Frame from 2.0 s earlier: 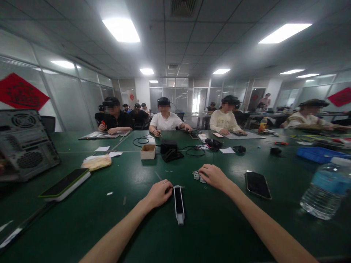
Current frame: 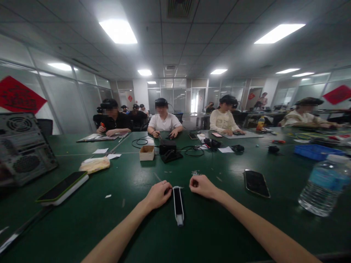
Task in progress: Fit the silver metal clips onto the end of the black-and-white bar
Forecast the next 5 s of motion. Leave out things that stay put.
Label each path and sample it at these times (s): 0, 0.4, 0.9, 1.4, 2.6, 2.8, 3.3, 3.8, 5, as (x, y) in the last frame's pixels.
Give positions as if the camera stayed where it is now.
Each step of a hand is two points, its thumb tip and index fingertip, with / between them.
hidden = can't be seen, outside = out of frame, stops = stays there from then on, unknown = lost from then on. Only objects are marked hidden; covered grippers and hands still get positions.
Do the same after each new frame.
right hand: (192, 188)/(191, 188) (183, 189)/(183, 189) (183, 189)/(182, 187) (182, 189)/(181, 189) (184, 189)/(182, 189) (183, 189)/(181, 189) (181, 191)/(179, 188) (185, 192)/(183, 187) (183, 192)/(182, 190)

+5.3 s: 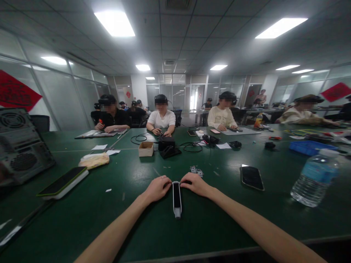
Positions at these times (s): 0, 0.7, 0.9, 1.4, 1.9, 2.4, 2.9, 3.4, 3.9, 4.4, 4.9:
right hand: (181, 185)/(180, 184) (183, 186)/(182, 184) (192, 174)/(190, 173) (203, 171)/(198, 169) (202, 172)/(198, 171) (201, 171)/(201, 172) stops

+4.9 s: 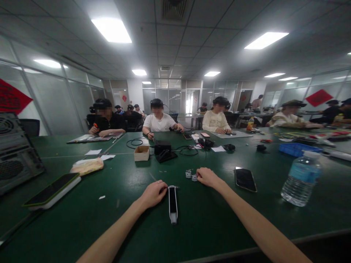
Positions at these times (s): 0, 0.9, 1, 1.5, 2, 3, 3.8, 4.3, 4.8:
right hand: (199, 177)/(199, 178) (192, 175)/(190, 174) (194, 175)/(192, 172) (198, 175)/(198, 177) (198, 176)/(197, 177) (194, 178)/(195, 178) (198, 175)/(196, 176) (181, 185)/(178, 186) (181, 187)/(177, 186)

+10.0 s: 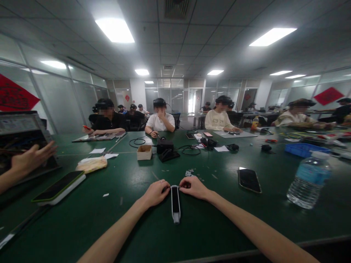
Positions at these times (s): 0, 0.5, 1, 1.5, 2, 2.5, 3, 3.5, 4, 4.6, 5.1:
right hand: (180, 189)/(180, 188) (181, 189)/(180, 188) (186, 186)/(185, 182) (205, 180)/(204, 181) (184, 186)/(184, 187) (183, 187)/(184, 188) (182, 190)/(183, 188) (182, 190)/(182, 187) (180, 190)/(181, 188) (200, 174)/(200, 174) (200, 178)/(200, 179)

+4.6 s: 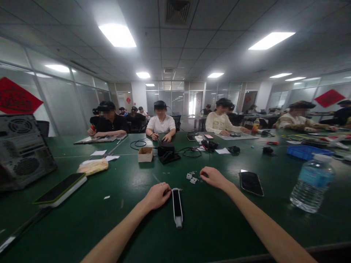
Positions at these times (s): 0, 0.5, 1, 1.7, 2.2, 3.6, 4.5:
left hand: (170, 192)/(170, 194) (170, 192)/(170, 194) (170, 192)/(170, 194) (170, 191)/(170, 193) (170, 189)/(171, 187) (175, 192)/(178, 191) (169, 189)/(171, 190)
right hand: (201, 176)/(201, 176) (202, 180)/(201, 181) (203, 182)/(202, 183) (202, 181)/(201, 182) (200, 178)/(198, 179) (178, 191)/(177, 189) (183, 189)/(182, 189)

